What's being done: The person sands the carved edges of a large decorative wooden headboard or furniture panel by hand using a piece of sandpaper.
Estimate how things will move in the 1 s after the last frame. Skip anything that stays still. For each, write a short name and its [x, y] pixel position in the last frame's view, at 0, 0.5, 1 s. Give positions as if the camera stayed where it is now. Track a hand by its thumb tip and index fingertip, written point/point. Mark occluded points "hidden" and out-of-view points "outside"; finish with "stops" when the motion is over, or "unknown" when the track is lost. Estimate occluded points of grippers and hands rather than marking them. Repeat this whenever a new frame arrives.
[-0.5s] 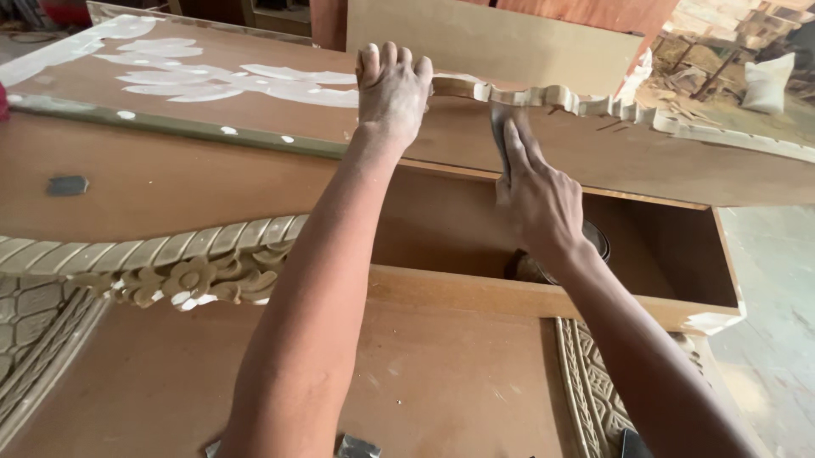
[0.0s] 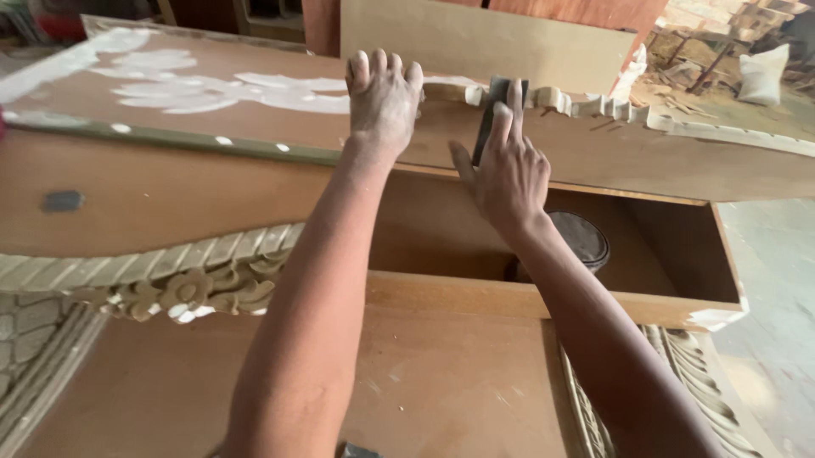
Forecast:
dark gray sandpaper piece: [497, 108] [516, 86] [516, 104]
right hand: [469, 150]/[507, 106] [500, 131]/[526, 72] [501, 147]/[521, 91]

